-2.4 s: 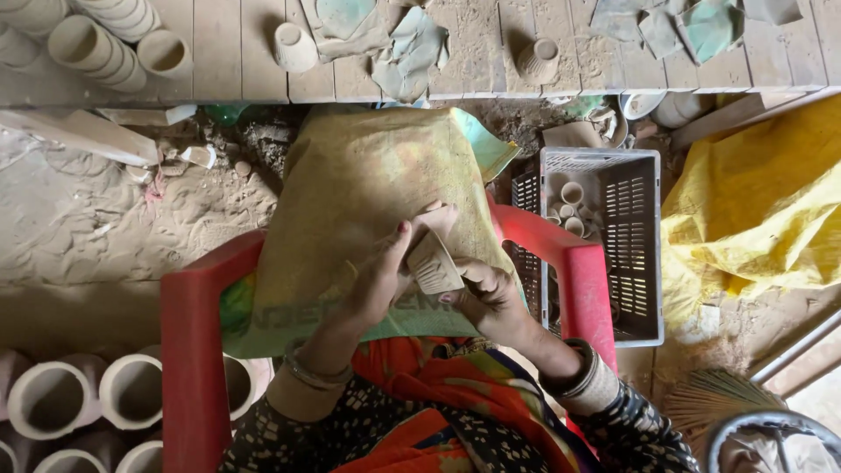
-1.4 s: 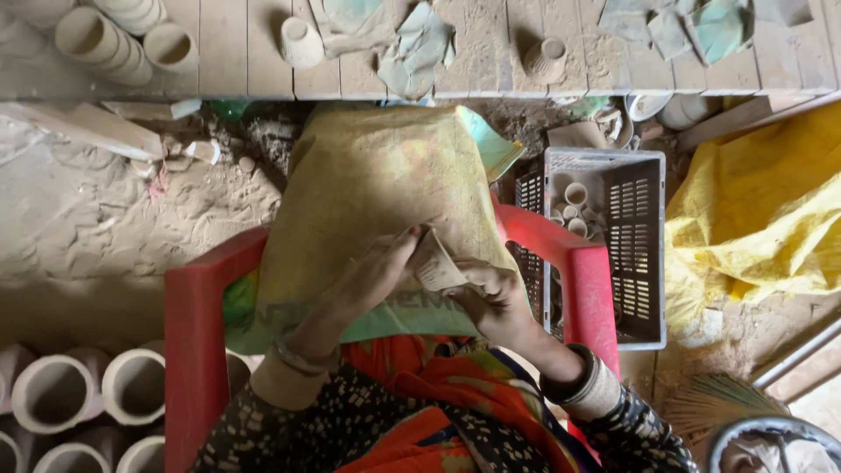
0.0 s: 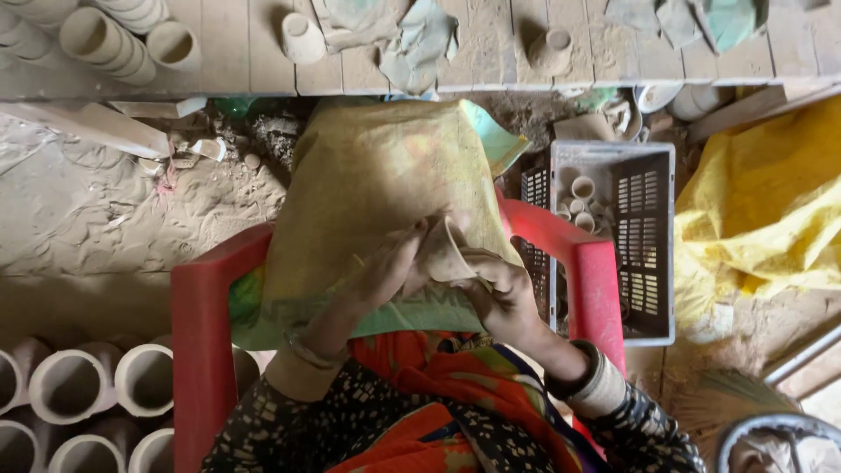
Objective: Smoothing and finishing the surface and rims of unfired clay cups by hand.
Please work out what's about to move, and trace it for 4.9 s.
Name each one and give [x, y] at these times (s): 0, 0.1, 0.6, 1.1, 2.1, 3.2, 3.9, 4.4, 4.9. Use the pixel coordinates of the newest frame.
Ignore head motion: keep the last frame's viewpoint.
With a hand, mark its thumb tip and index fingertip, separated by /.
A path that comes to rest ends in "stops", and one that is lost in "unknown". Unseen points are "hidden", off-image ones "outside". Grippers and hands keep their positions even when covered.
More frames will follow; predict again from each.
small ribbed clay cup: [445, 254] [453, 245] [462, 243] [472, 251] [459, 250] hidden [458, 240] [464, 236] [448, 261]
piece of sandpaper: [427, 244] [421, 258] [397, 223] [418, 232] [430, 234] [409, 221] [434, 233] [412, 225] [428, 218]
left hand: [439, 229]/[451, 224] [415, 222]/[459, 220] [428, 250]/[443, 202] [479, 278]/[466, 236] [429, 238]/[438, 210] [492, 267]/[493, 219] [409, 211]/[436, 181] [459, 248]/[442, 191] [384, 193]/[437, 172]
right hand: [456, 280]/[454, 266] [460, 278]/[453, 262] [463, 274]/[458, 258] [474, 262]/[465, 247] [464, 279]/[459, 267] [487, 249]/[478, 224] [458, 277]/[458, 260] [468, 272]/[461, 261] [474, 271]/[490, 231]

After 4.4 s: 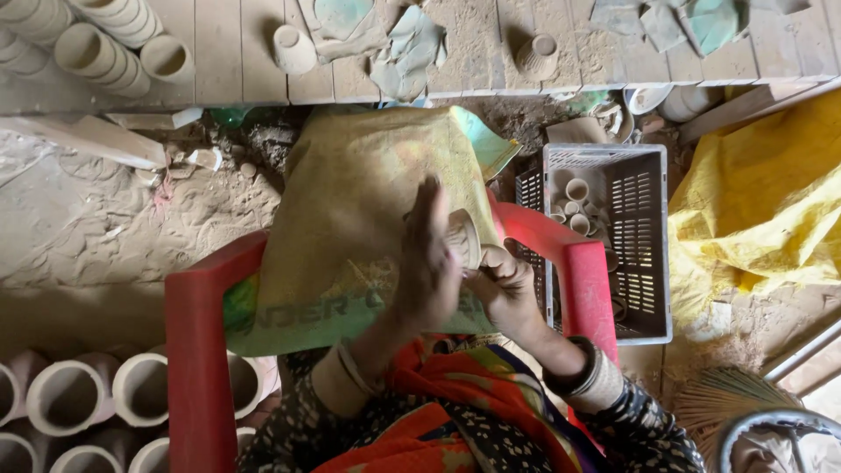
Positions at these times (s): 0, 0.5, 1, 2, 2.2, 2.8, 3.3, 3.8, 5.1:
small ribbed clay cup: [463, 240] [445, 265] [452, 262] [482, 260] [469, 249] [429, 215] [248, 75] [142, 74] outside
short stack of clay cups: [167, 59] [167, 59] [167, 59] [167, 59] [167, 59] [167, 59] [167, 59] [167, 59] outside
piece of sandpaper: [410, 230] [427, 223] [445, 212] [456, 241] [450, 251] hidden hidden hidden hidden
left hand: [458, 252]/[440, 196] [382, 199]/[434, 177] [409, 202]/[462, 214] [463, 241]/[466, 206] [453, 235]/[448, 199] [333, 149]/[322, 123] [296, 193]/[284, 159] [296, 212]/[284, 169] [299, 217]/[291, 178]
right hand: [467, 276]/[461, 265] [473, 275]/[488, 235] [449, 290]/[473, 224] [477, 259]/[471, 238] [496, 251]/[477, 246] [473, 229]/[471, 183] [318, 119]/[313, 105] [206, 112]/[196, 97] outside

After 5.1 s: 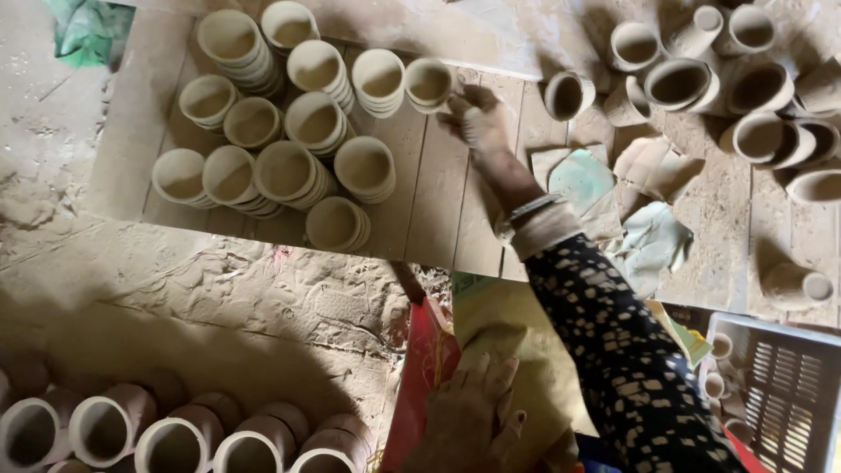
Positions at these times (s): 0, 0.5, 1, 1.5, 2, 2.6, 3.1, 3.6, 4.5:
small ribbed clay cup: [428, 81] [470, 80] stops
short stack of clay cups: [428, 97] [472, 96] stops
small ribbed clay cup: [626, 101] [626, 101] [626, 101] [622, 128] [674, 362] outside outside outside outside
piece of sandpaper: hidden hidden [496, 370] [497, 378] [498, 387] [557, 446] outside outside outside
left hand: [519, 419]/[508, 358] [529, 411]/[521, 351] [492, 365]/[492, 331] [503, 370]/[496, 323] [489, 376]/[494, 328] [553, 448]/[557, 368] outside/[817, 447] outside/[693, 446] outside
right hand: [454, 101]/[466, 88] [676, 228]/[671, 214] [642, 188]/[645, 174] [632, 139]/[628, 146] [698, 369]/[657, 344] outside outside outside outside

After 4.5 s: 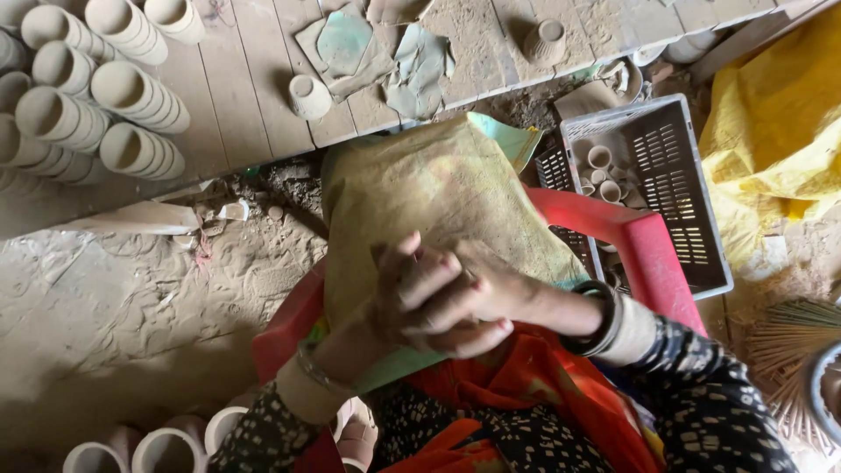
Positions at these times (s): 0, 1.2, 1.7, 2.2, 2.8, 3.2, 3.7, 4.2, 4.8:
small ribbed clay cup: [467, 292] hidden [439, 283] [446, 280] [454, 293] [500, 259] [529, 240] hidden hidden
piece of sandpaper: [384, 256] [407, 269] [436, 225] [436, 222] [451, 229] [404, 247] [451, 231] [480, 227] [504, 213]
left hand: [428, 240]/[419, 192] [440, 240]/[425, 193] [438, 235]/[434, 194] [433, 245]/[438, 212] [433, 230]/[452, 201] [383, 212]/[398, 183] [461, 239]/[453, 188] [546, 293]/[558, 242] [543, 235]/[535, 177]
right hand: [434, 254]/[438, 233] [466, 268]/[468, 256] [442, 277]/[446, 259] [444, 270]/[453, 260] [445, 289]/[451, 267] [528, 213]/[481, 219] [533, 197]/[494, 195] [495, 253]/[482, 228] [515, 239]/[495, 208]

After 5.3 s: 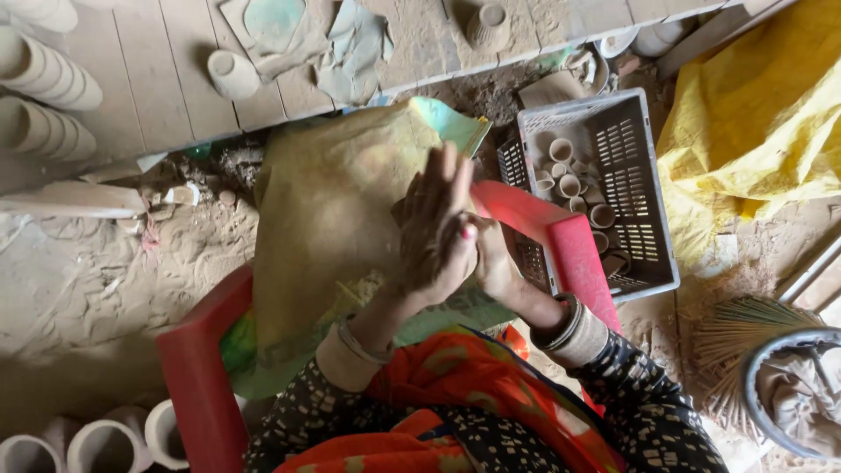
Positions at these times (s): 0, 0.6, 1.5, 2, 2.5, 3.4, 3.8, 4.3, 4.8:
small ribbed clay cup: hidden [464, 230] [444, 233] [455, 235] [464, 240] [470, 233] [476, 225] [462, 209] [462, 228]
piece of sandpaper: [410, 210] [377, 225] [403, 230] [397, 223] [397, 210] [402, 211] [454, 255] [436, 260] [419, 220]
left hand: [468, 234]/[459, 169] [368, 206]/[374, 156] [407, 242]/[415, 171] [406, 263]/[416, 188] [450, 235]/[441, 175] [444, 277]/[438, 214] [468, 262]/[475, 254] [458, 251]/[460, 249] [473, 267]/[486, 239]
right hand: [471, 228]/[444, 220] [497, 193]/[446, 186] [467, 190]/[435, 188] [471, 198]/[437, 204] [460, 221]/[444, 197] [482, 195]/[446, 210] [477, 224]/[472, 199] [462, 200]/[447, 196] [474, 193]/[450, 199]

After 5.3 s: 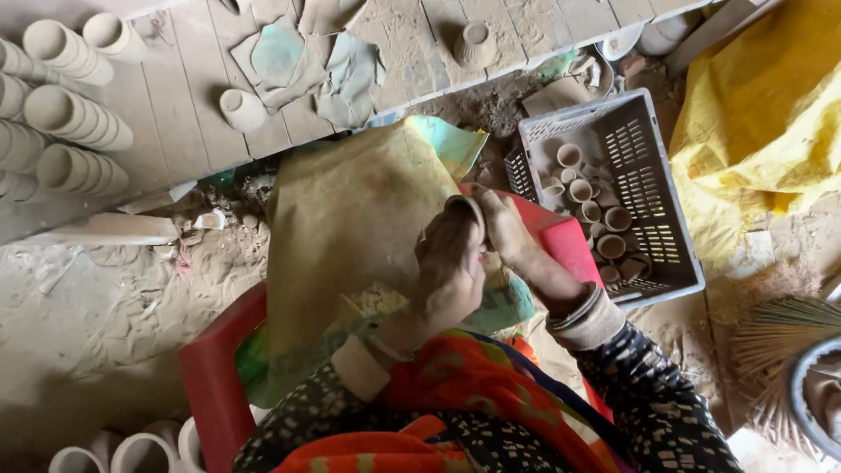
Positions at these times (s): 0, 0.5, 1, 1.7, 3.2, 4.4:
small ribbed clay cup: [465, 221] [473, 251] [493, 243] [479, 257] [487, 247] [507, 230]
piece of sandpaper: [440, 234] [429, 240] [478, 260] [431, 241] [465, 271] [434, 245]
left hand: [474, 247]/[477, 217] [456, 273]/[464, 252] [499, 276]/[501, 274] [453, 282]/[471, 257] [477, 290]/[488, 265] [442, 278]/[464, 228]
right hand: [484, 184]/[461, 210] [470, 231]/[459, 234] [512, 219]/[484, 217] [477, 222]/[464, 236] [492, 234]/[470, 221] [526, 198]/[486, 206]

